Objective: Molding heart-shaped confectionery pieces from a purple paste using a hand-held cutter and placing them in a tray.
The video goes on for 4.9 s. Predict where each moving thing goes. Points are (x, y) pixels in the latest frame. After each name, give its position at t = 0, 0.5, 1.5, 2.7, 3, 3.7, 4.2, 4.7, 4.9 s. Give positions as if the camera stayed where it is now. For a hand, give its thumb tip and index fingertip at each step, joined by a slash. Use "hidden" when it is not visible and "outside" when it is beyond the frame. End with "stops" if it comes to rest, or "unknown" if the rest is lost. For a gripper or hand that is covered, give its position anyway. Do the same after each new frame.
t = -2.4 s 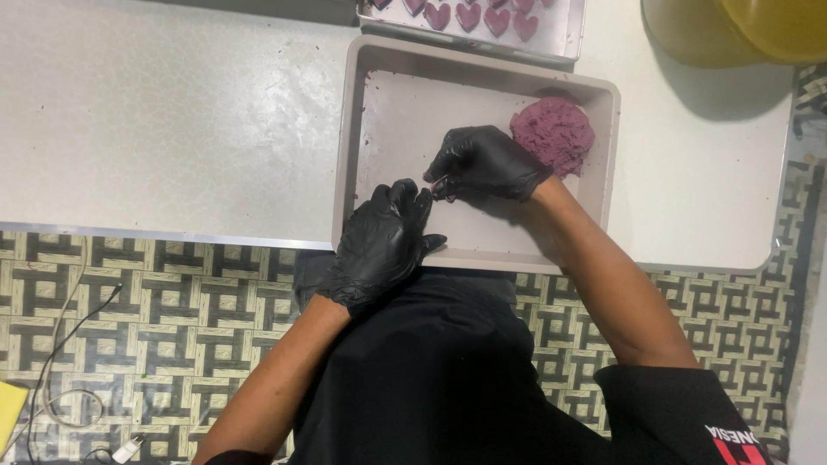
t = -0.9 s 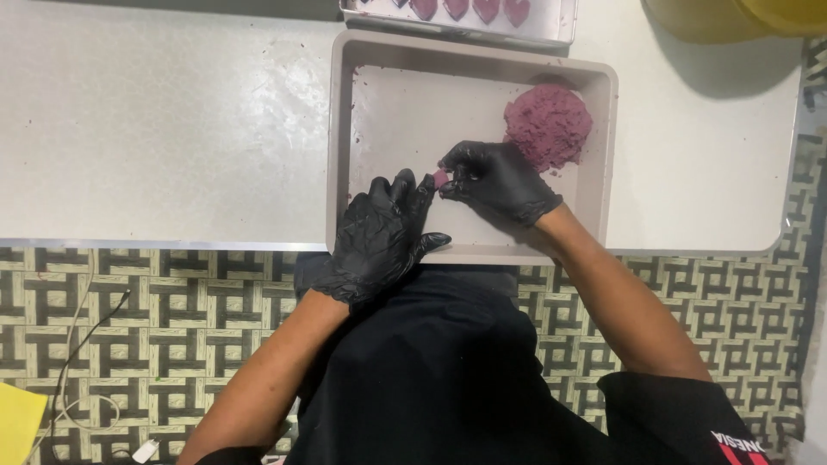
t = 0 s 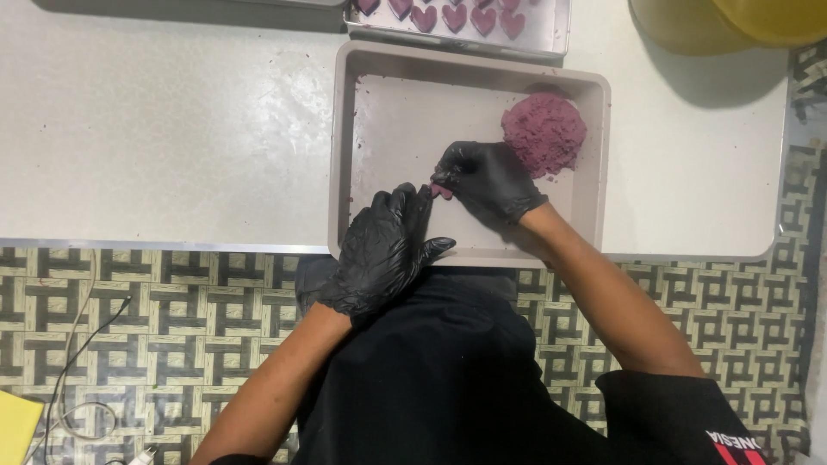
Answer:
left hand: (454, 243)/(432, 186) (450, 247)/(419, 193) (428, 210)/(432, 197) (433, 204)/(433, 195) (436, 204)/(432, 204) (437, 205)/(433, 203) (440, 205)/(435, 204) (454, 231)/(454, 176) (452, 230)/(451, 168)
right hand: (439, 176)/(438, 176) (429, 191)/(435, 178) (439, 196)/(440, 175) (432, 186)/(434, 192) (443, 168)/(439, 174) (442, 196)/(437, 171) (448, 160)/(443, 155) (521, 158)/(547, 110) (520, 170)/(550, 114)

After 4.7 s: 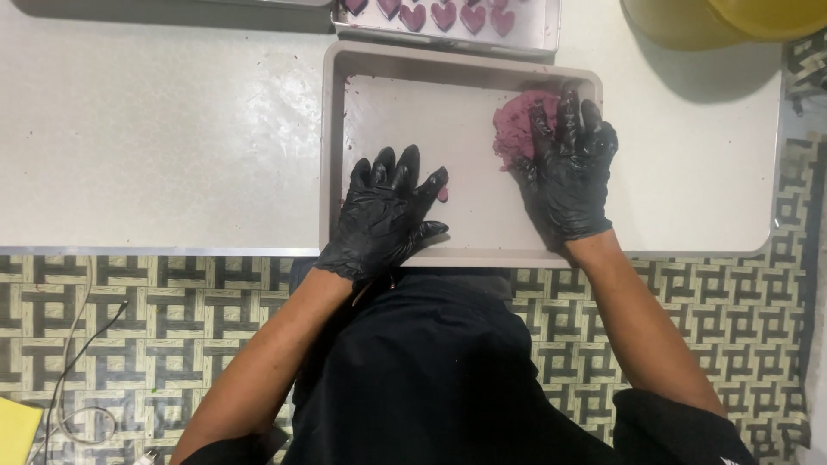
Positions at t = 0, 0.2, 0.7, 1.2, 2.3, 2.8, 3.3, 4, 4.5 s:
left hand: (444, 230)/(443, 175) (442, 229)/(440, 167) (420, 198)/(409, 208) (425, 198)/(415, 204) (410, 212)/(406, 200) (413, 209)/(410, 201) (417, 201)/(415, 203) (419, 196)/(413, 203) (427, 193)/(423, 192)
right hand: (510, 155)/(535, 107) (509, 167)/(538, 110) (459, 196)/(451, 133) (459, 207)/(459, 146) (418, 183)/(418, 125) (437, 211)/(419, 149) (434, 201)/(416, 160) (438, 201)/(423, 159) (440, 201)/(428, 156)

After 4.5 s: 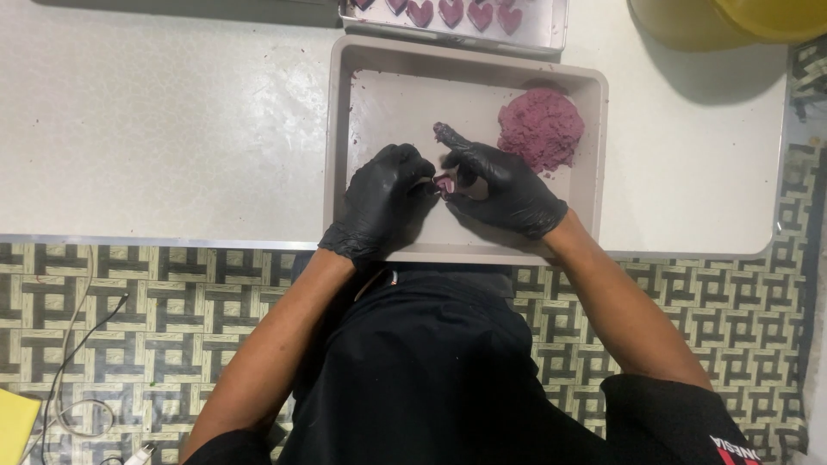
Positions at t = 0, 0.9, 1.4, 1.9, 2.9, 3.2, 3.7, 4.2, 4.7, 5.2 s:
metal heart-shaped cutter: (441, 185) (431, 160) (426, 158) (419, 159) (395, 145) (395, 144) (395, 144) (398, 143) (394, 143) (391, 141)
purple paste heart: (445, 185) (436, 184) (436, 184) (436, 184) (436, 184) (436, 184) (445, 189) (455, 195) (555, 11) (536, 11)
left hand: (434, 189)/(430, 187) (427, 166)/(420, 172) (419, 165)/(411, 172) (418, 164)/(410, 170) (401, 149)/(393, 155) (402, 145)/(393, 153) (402, 145)/(393, 157) (401, 145)/(392, 157) (392, 147)/(387, 158) (392, 148)/(390, 156)
right hand: (447, 196)/(436, 151) (571, 146)/(570, 130) (567, 150)/(577, 146) (563, 107)/(570, 119) (432, 178)/(417, 170) (422, 181)/(411, 164) (422, 190)/(428, 187) (450, 205)/(445, 197) (547, 9)/outside (539, 17)/outside

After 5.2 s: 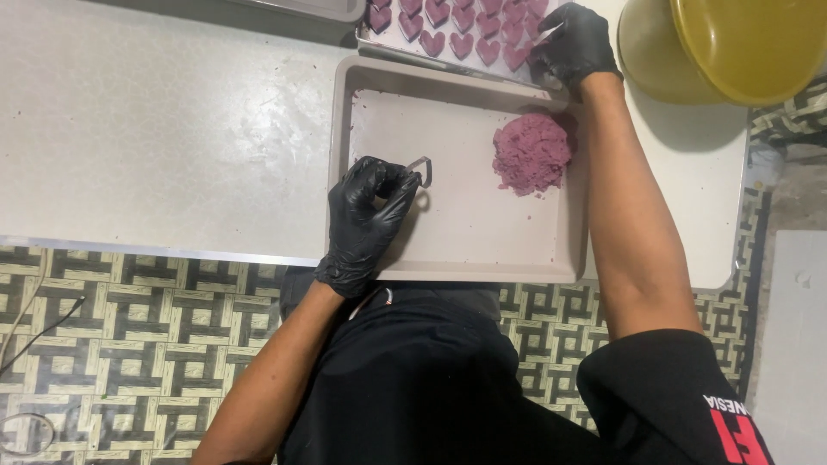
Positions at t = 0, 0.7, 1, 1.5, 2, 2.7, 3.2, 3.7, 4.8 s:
metal heart-shaped cutter: (419, 172) (420, 175) (431, 172) (435, 189) (437, 196) (447, 202) (453, 204) hidden (433, 204)
left hand: (409, 175)/(407, 182) (411, 179)/(409, 185) (418, 180)/(420, 177) (423, 201)/(418, 203) (435, 204)/(435, 211) (445, 209)/(449, 221) (454, 212)/(450, 227) (422, 193)/(420, 197) (429, 220)/(434, 198)
right hand: (541, 57)/(542, 35) (493, 102)/(495, 71) (415, 206)/(444, 156) (424, 202)/(440, 181) (473, 170)/(470, 170) (464, 206)/(459, 188) (461, 216)/(476, 182) (550, 182)/(561, 165) (519, 190)/(523, 198)

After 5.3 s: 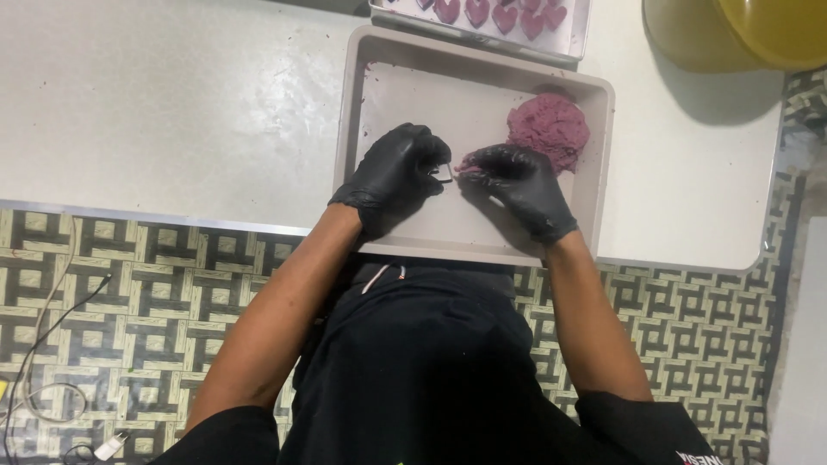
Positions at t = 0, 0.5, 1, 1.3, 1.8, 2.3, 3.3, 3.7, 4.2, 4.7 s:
small lump of purple paste: (468, 168) (443, 164) (442, 167) (442, 166) (447, 168) (444, 163) (438, 165) (435, 175) (436, 175) (439, 168)
left hand: (440, 192)/(445, 164) (440, 189)/(443, 169) (438, 189)/(439, 174) (434, 188)/(436, 174) (441, 203)/(446, 170) (437, 214)/(441, 173) (438, 220)/(426, 184) (438, 223)/(428, 183) (434, 209)/(431, 187) (434, 181)/(434, 177)
right hand: (452, 184)/(453, 166) (443, 169)/(446, 154) (461, 163)/(456, 148) (453, 157)/(457, 138) (458, 164)/(457, 143) (447, 164)/(443, 147) (439, 180)/(434, 173) (437, 178)/(427, 163) (438, 186)/(435, 140) (437, 179)/(433, 153)

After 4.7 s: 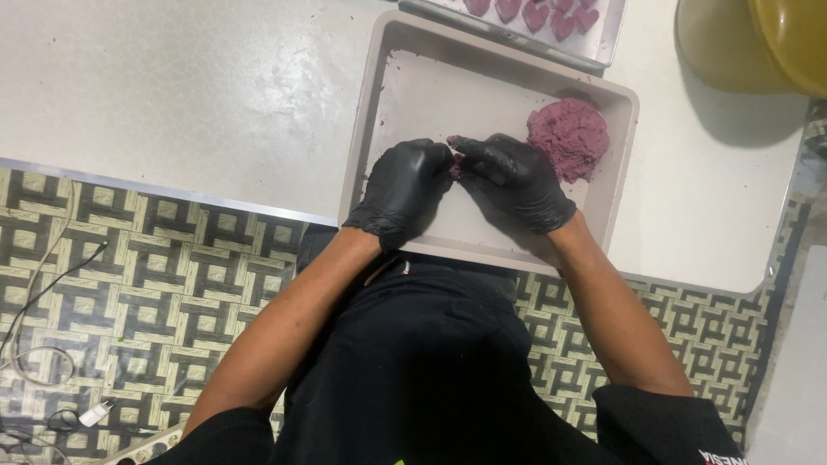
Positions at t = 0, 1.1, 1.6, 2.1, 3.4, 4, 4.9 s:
left hand: (449, 179)/(449, 175) (462, 208)/(448, 155) (474, 213)/(460, 158) (468, 228)/(450, 168) (458, 222)/(442, 174) (457, 235)/(450, 179) (439, 210)/(445, 184)
right hand: (454, 178)/(454, 150) (476, 178)/(481, 111) (486, 188)/(480, 127) (487, 173)/(493, 117) (454, 157)/(445, 147) (457, 191)/(449, 178) (447, 181)/(452, 106)

